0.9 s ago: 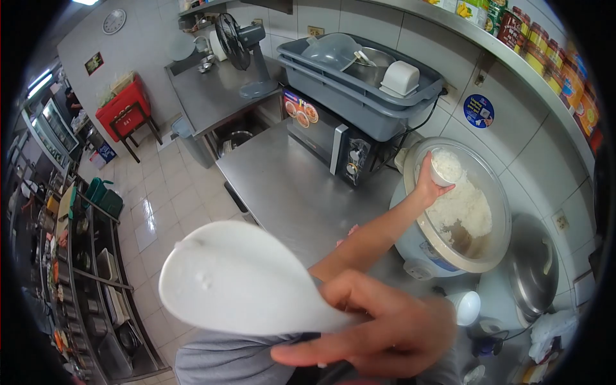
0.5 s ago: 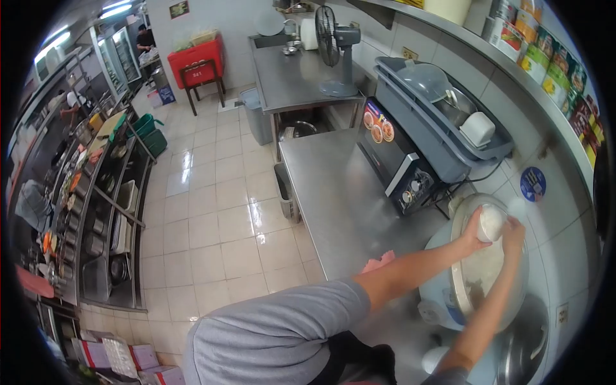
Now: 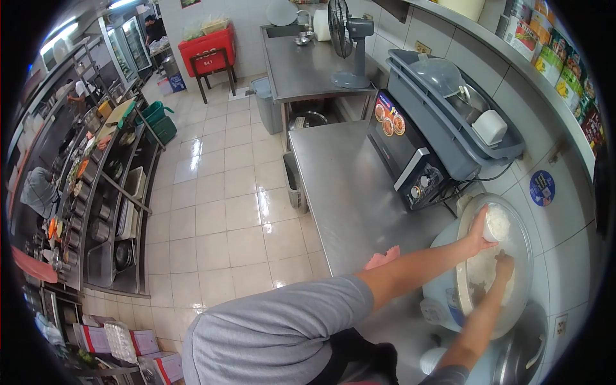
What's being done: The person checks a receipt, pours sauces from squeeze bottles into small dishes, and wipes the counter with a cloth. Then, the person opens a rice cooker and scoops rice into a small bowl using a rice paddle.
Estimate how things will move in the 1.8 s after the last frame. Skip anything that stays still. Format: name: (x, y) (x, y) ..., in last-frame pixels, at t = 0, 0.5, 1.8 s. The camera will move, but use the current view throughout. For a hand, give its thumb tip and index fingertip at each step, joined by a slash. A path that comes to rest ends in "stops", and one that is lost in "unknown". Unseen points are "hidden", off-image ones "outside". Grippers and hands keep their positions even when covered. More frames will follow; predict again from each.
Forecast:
white plastic rice paddle: (504, 252) (504, 253) (489, 269)
right hand: (500, 249)/(498, 256) (494, 258)/(499, 259) (490, 260)/(492, 258)

